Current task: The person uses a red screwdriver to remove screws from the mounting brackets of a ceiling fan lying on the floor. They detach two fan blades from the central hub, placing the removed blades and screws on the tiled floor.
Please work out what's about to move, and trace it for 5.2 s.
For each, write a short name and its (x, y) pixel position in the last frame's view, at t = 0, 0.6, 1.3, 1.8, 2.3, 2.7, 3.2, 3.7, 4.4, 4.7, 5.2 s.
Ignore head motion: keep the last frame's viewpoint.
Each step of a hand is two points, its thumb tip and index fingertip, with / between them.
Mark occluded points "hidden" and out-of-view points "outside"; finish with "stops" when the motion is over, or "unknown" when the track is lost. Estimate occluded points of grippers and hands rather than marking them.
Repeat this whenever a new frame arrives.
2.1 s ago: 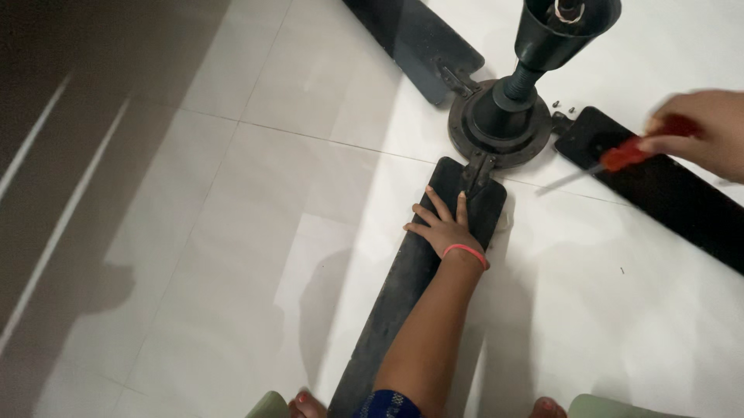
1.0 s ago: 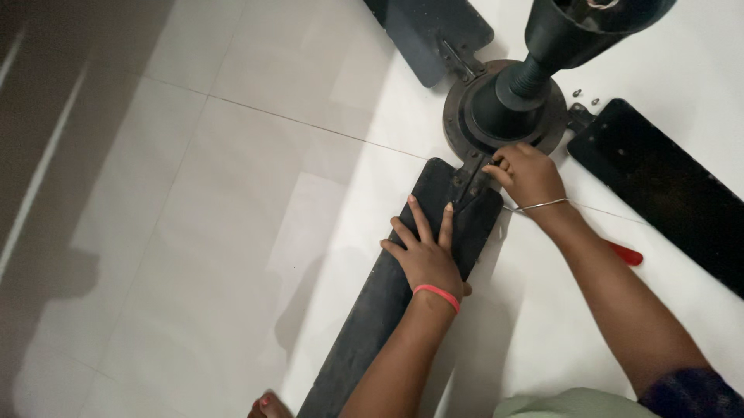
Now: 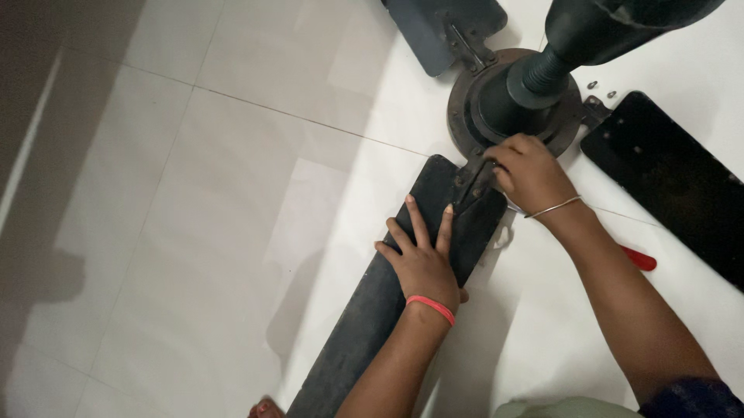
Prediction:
black fan blade: (372, 302) (373, 307) (371, 311) (371, 311) (370, 310) (367, 310) (362, 311) (358, 310) (359, 306) stops
fan motor hub with downrod: (514, 107) (514, 107) (514, 107) (514, 107) (508, 107) (508, 107) (503, 109) (499, 107) stops
left hand: (467, 300)/(449, 208) (466, 302)/(448, 209) (463, 303)/(447, 209) (464, 305)/(447, 211) (463, 307)/(449, 211) (463, 309)/(453, 214) (456, 308)/(455, 215) stops
right hand: (496, 172)/(492, 155) (496, 176)/(488, 162) (499, 175)/(499, 160) (497, 173)/(498, 163) (475, 161)/(488, 154) (486, 164)/(484, 158) (490, 174)/(492, 161) (495, 172)/(501, 163) stops

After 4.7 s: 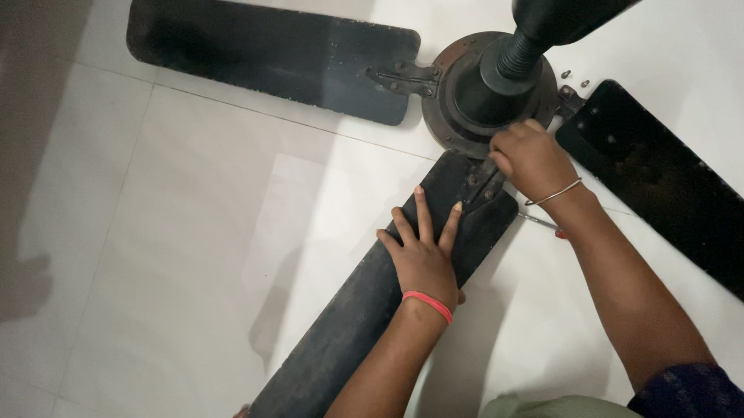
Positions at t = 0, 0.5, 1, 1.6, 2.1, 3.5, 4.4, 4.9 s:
black fan blade: (363, 302) (362, 300) (362, 298) (368, 291) (368, 279) (369, 282) (387, 305) (606, 385)
small metal screw: (494, 152) (499, 150) (523, 141) (588, 80) (578, 73) (588, 72) hidden hidden
right hand: (495, 157)/(497, 149) (494, 160)/(498, 145) (533, 134)/(529, 134) (589, 78)/(594, 74) (585, 76)/(586, 69) (600, 79)/(610, 62) (565, 158)/(568, 150) (594, 271)/(585, 238)

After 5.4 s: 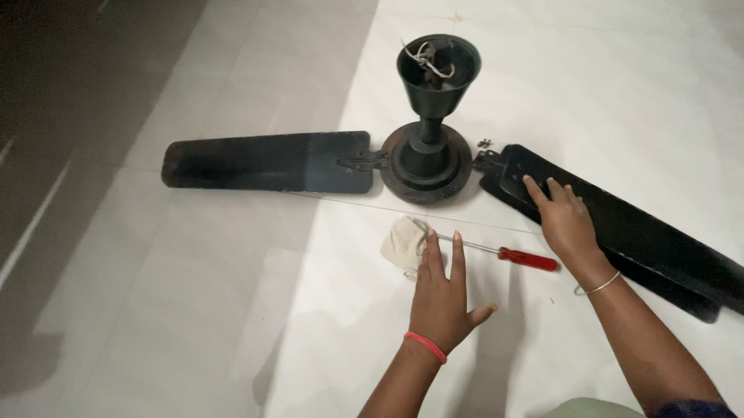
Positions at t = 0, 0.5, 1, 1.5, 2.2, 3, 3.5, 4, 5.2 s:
red-handled screwdriver: (507, 254) (507, 254) (508, 264) (529, 201) (423, 116) (426, 121) (413, 121) (410, 123) (375, 146)
black fan blade: (634, 232) (585, 169) (366, 188) stops
black fan blade: (267, 163) (267, 163) (267, 163) (266, 171) (282, 151) (284, 162) (257, 167) (270, 157) (256, 158)
fan motor hub with downrod: (425, 161) (425, 161) (425, 161) (425, 161) (450, 142) (453, 132) (431, 139) (442, 137) (415, 160)
left hand: (496, 313)/(453, 235) (468, 288)/(431, 223) (438, 257)/(424, 203) (336, 157)/(330, 150) (311, 155)/(325, 172) (326, 165)/(341, 178) (310, 171)/(322, 184) (314, 156)/(320, 165) (333, 170)/(332, 149)
right hand: (552, 199)/(527, 172) (521, 196)/(530, 167) (515, 274)/(524, 267) (541, 216)/(547, 194) (442, 125)/(439, 109) (441, 117)/(426, 109) (428, 113)/(413, 107) (422, 130)/(432, 113) (386, 140)/(396, 137)

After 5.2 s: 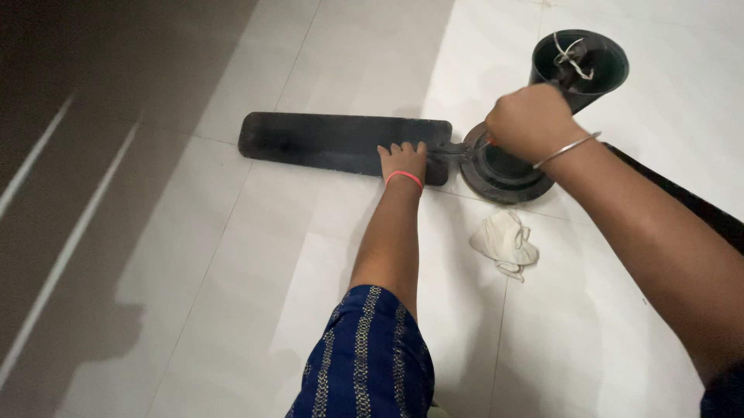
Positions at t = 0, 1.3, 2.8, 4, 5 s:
red-handled screwdriver: (488, 142) (494, 155) (499, 153) (504, 140) (518, 136)
black fan blade: (345, 144) (356, 275) (430, 253) stops
fan motor hub with downrod: (507, 165) (486, 155) stops
left hand: (416, 166)/(418, 145) (440, 243)/(449, 176) (425, 235)/(422, 171) stops
right hand: (504, 136)/(515, 135) (503, 141)/(510, 139) (509, 141)/(496, 129) (511, 126)/(538, 134) (528, 119)/(556, 125)

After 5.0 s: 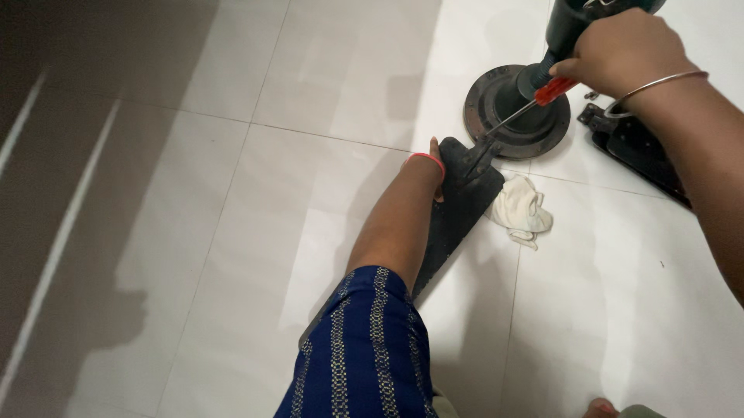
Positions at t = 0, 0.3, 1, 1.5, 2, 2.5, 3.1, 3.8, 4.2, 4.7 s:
red-handled screwdriver: (548, 94) (548, 94) (520, 107) (511, 95) (517, 95) (541, 106) (529, 105) (530, 106) (549, 127) (538, 123)
black fan blade: (444, 226) (442, 226) (446, 228) (442, 227) (442, 226) (439, 229) (444, 226) (385, 254) (425, 256) (423, 260)
left hand: (440, 202)/(431, 135) (438, 203)/(431, 136) (441, 203)/(434, 135) (440, 204)/(432, 136) (439, 202)/(434, 134) (439, 202)/(434, 134) (439, 203)/(435, 134) (461, 222)/(432, 144) (512, 237)/(466, 163) (505, 236)/(475, 162)
right hand: (562, 73)/(595, 79) (559, 76)/(592, 73) (535, 95)/(544, 87) (522, 82)/(517, 66) (541, 82)/(535, 69) (566, 109)/(587, 98) (550, 101)/(561, 89) (542, 95)/(546, 87) (541, 95)/(577, 76) (530, 130)/(539, 100)

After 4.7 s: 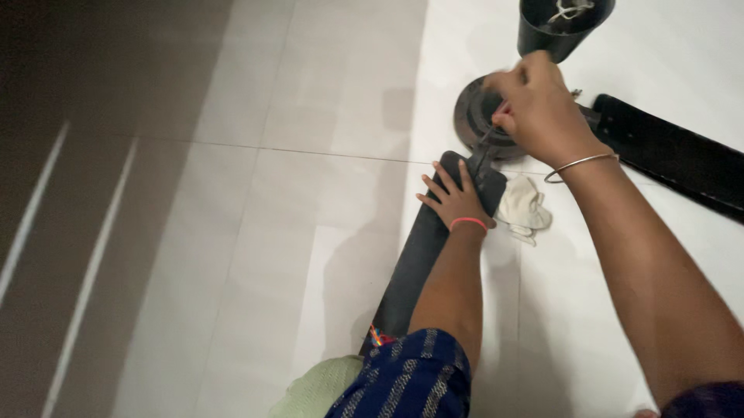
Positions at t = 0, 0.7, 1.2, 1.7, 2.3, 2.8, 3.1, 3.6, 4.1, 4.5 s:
red-handled screwdriver: (502, 111) (496, 116) (501, 111) (501, 110) (501, 103) (496, 105) (502, 108) (512, 106) (504, 90) (513, 102)
black fan blade: (418, 255) (406, 259) stops
left hand: (494, 226)/(457, 159) (482, 233)/(458, 160) (482, 233)/(458, 161) (480, 234)/(457, 161) (477, 228)/(457, 161) (478, 231)/(457, 163) (476, 232)/(457, 163) (475, 229)/(456, 163) (478, 232)/(454, 162) (474, 223)/(455, 161)
right hand: (497, 119)/(500, 91) (495, 97)/(497, 77) (513, 97)/(513, 89) (507, 85)/(509, 79) (506, 80)/(512, 60) (507, 86)/(523, 63) (542, 79)/(521, 72) (527, 78)/(549, 79) (494, 108)/(516, 106) (533, 85)/(546, 100)

